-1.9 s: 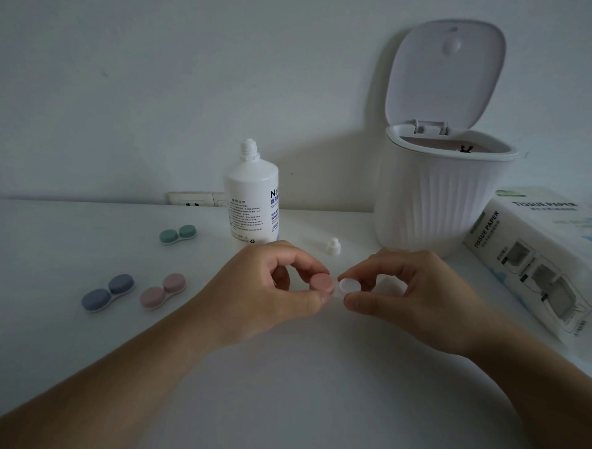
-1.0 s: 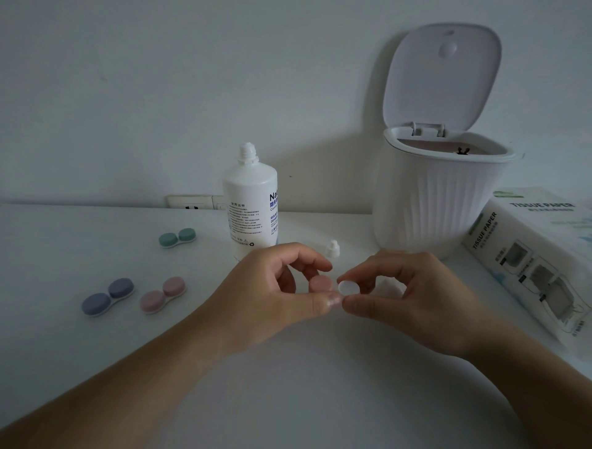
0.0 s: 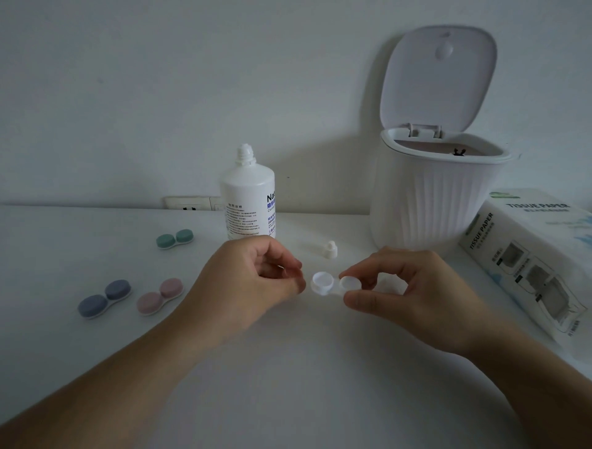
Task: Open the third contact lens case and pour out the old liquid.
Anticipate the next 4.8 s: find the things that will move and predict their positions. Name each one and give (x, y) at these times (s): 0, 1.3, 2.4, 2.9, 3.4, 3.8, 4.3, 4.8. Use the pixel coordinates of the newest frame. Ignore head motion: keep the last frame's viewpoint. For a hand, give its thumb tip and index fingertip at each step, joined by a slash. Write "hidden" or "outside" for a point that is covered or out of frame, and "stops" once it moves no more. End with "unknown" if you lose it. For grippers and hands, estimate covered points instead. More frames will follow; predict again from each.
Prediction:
white contact lens case: (336, 286) (331, 283) (328, 278) (362, 221) (405, 102) (405, 121) (416, 116) (425, 112)
reddish-pink lens case lid: (292, 276) hidden hidden (294, 300) stops
folded white tissue: (388, 285) hidden (419, 308) (429, 294) (428, 296) (427, 301) (430, 297) (428, 288)
left hand: (306, 283)/(301, 264) (326, 294)/(325, 276) (325, 285)/(321, 271) (355, 225)/(352, 218) (403, 107)/(392, 96) (396, 117)/(409, 111) (407, 102)/(401, 111) (406, 96)/(408, 104)
right hand: (345, 300)/(341, 285) (354, 283)/(343, 257) (396, 293)/(425, 293) (409, 278)/(441, 279) (404, 279)/(429, 275) (405, 276)/(426, 275) (406, 275)/(436, 277) (412, 264)/(428, 263)

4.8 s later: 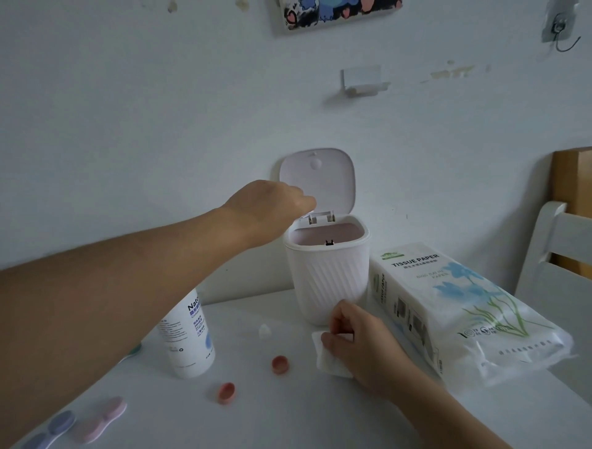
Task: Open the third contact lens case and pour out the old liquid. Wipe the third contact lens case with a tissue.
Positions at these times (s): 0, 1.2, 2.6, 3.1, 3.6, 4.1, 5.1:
white contact lens case: (304, 214) (300, 213) (258, 363) (263, 365) (265, 368) (270, 371) (273, 364)
folded white tissue: (332, 356) (333, 332) (275, 356) (281, 378) (281, 367) (284, 361) (286, 330)
left hand: (288, 206)/(291, 211) (294, 213)/(294, 214) (267, 375)/(267, 352) (267, 374)/(271, 348) (267, 382)/(264, 356) (277, 391)/(262, 371) (262, 371)/(270, 352)
right hand: (323, 334)/(332, 331) (337, 343)/(315, 321) (298, 326)/(277, 343) (274, 366)/(280, 380) (277, 354)/(275, 376) (279, 347)/(283, 375) (298, 323)/(281, 323)

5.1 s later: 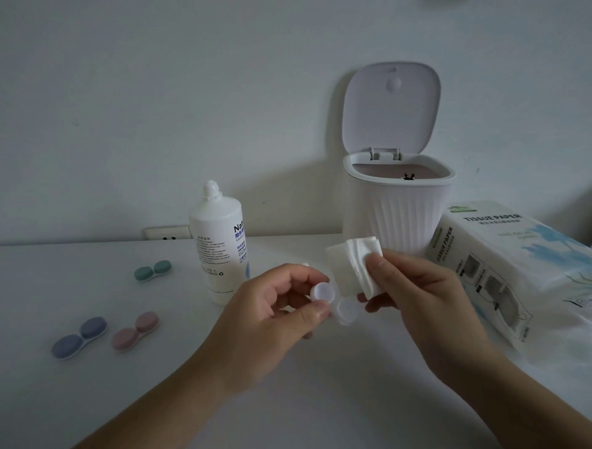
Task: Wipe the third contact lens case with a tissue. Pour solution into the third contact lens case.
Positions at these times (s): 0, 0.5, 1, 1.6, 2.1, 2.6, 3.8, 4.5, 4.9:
white contact lens case: (335, 302) (318, 303) (328, 304) (336, 315) (336, 320) (318, 285) (339, 296) (317, 278) (321, 284)
folded white tissue: (358, 267) (337, 285) (350, 309) (355, 307) (356, 312) (377, 264) (362, 333) stops
white lens solution bottle: (220, 245) (220, 245) (220, 245) (220, 245) (220, 245) (220, 245) (220, 245) (224, 249) (232, 253)
left hand: (321, 308)/(332, 288) (331, 308)/(325, 292) (338, 326)/(330, 285) (356, 338)/(334, 310) (350, 342)/(332, 314) (326, 301)/(315, 290) (290, 262)/(284, 268) (227, 262)/(216, 225) (233, 278)/(227, 234)
right hand: (377, 259)/(351, 258) (341, 290)/(323, 270) (342, 290)/(332, 310) (346, 291)/(336, 311) (346, 296)/(339, 319) (381, 263)/(371, 253) (340, 304)/(337, 301) (324, 279)/(317, 278) (323, 284)/(319, 280)

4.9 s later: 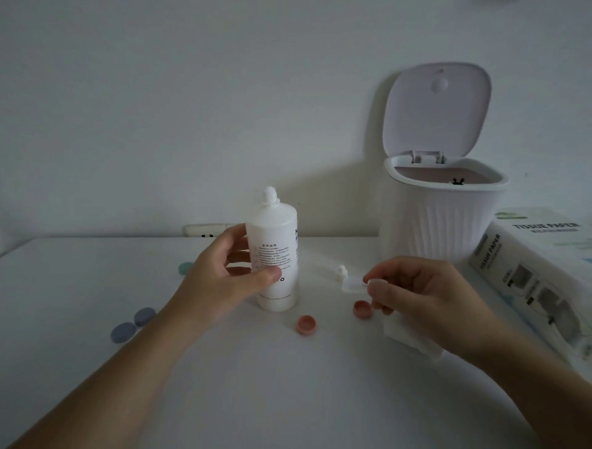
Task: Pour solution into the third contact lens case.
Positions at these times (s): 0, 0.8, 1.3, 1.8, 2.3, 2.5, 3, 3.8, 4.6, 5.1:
white contact lens case: (364, 287) (358, 295) (353, 299) (354, 295) (351, 299) (351, 301) (349, 304) (346, 305) (348, 298) (347, 299)
left hand: (276, 277)/(268, 233) (282, 294)/(281, 236) (264, 283)/(271, 233) (261, 281)/(274, 235) (255, 274)/(272, 232) (253, 271)/(273, 231) (246, 268)/(273, 232) (243, 267)/(272, 233) (247, 265)/(269, 229) (246, 262)/(270, 227)
right hand: (366, 287)/(363, 283) (365, 307)/(356, 288) (359, 310)/(354, 295) (355, 306)/(354, 294) (353, 309)/(351, 294) (353, 312)/(351, 297) (351, 312)/(349, 300) (349, 311)/(347, 299) (351, 305)/(350, 295) (351, 304)/(350, 297)

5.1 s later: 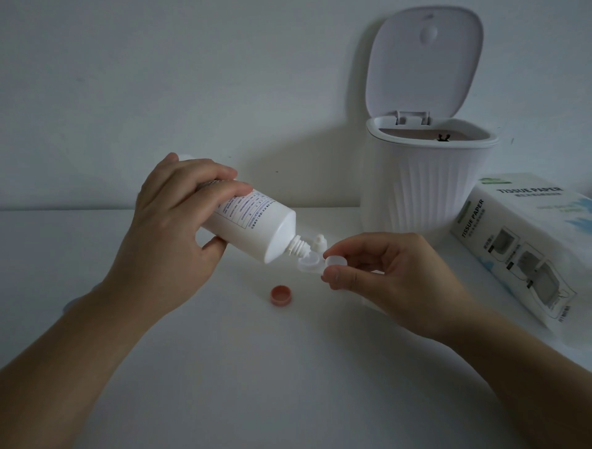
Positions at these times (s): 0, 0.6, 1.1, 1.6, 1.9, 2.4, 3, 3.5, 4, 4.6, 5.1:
white contact lens case: (322, 265) (321, 265) (325, 259) (324, 259) (318, 275) (320, 311) (319, 312) (305, 316) (305, 309) (326, 272) (324, 263)
white lens solution bottle: (241, 216) (242, 216) (240, 212) (239, 208) (235, 209) (244, 215) (246, 216) (249, 217) (249, 216) (250, 232) (244, 233)
left hand: (215, 230)/(239, 190) (217, 231)/(239, 192) (216, 229)/(235, 187) (240, 244)/(228, 183) (247, 238)/(225, 186) (256, 242)/(232, 198) (258, 243)/(234, 198) (261, 245)/(237, 199) (261, 248)/(238, 196) (250, 267)/(250, 207) (235, 259)/(245, 204)
right hand: (326, 270)/(325, 263) (326, 271)/(325, 264) (328, 266)/(327, 259) (328, 269)/(326, 258) (327, 282)/(318, 265) (327, 318)/(319, 300) (329, 307)/(327, 286) (310, 313)/(305, 300) (313, 324)/(306, 305) (335, 279)/(326, 270) (330, 275)/(327, 265)

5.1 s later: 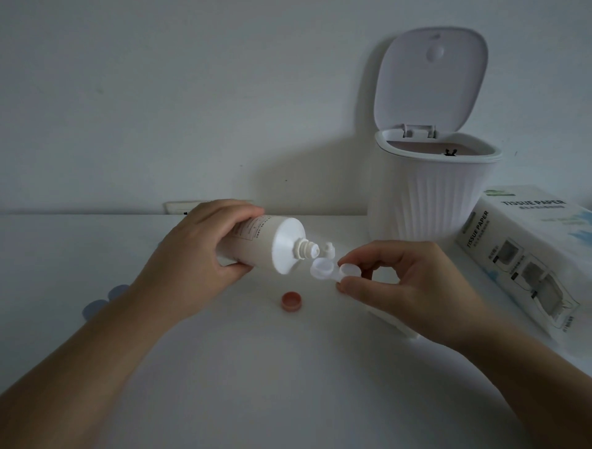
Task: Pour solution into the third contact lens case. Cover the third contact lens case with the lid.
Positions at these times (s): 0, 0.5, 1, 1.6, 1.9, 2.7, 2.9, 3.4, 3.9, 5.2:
white contact lens case: (336, 271) (332, 276) (330, 278) (330, 276) (330, 275) (330, 273) (331, 273) (334, 270) (332, 272) (326, 280)
white lens solution bottle: (256, 240) (257, 237) (253, 233) (254, 233) (254, 232) (252, 231) (252, 230) (249, 218) (248, 217) (247, 208)
left hand: (247, 265)/(258, 212) (235, 255)/(253, 211) (229, 248)/(252, 208) (231, 246)/(253, 208) (232, 244)/(253, 209) (231, 246)/(249, 207) (232, 246)/(251, 207) (252, 254)/(244, 196) (265, 242)/(245, 202) (320, 300)/(320, 262)
right hand: (342, 283)/(339, 273) (341, 289)/(334, 276) (337, 290)/(333, 277) (337, 286)/(333, 273) (337, 287)/(333, 274) (337, 283)/(333, 273) (337, 283)/(333, 272) (342, 277)/(337, 270) (340, 281)/(331, 263) (338, 289)/(327, 272)

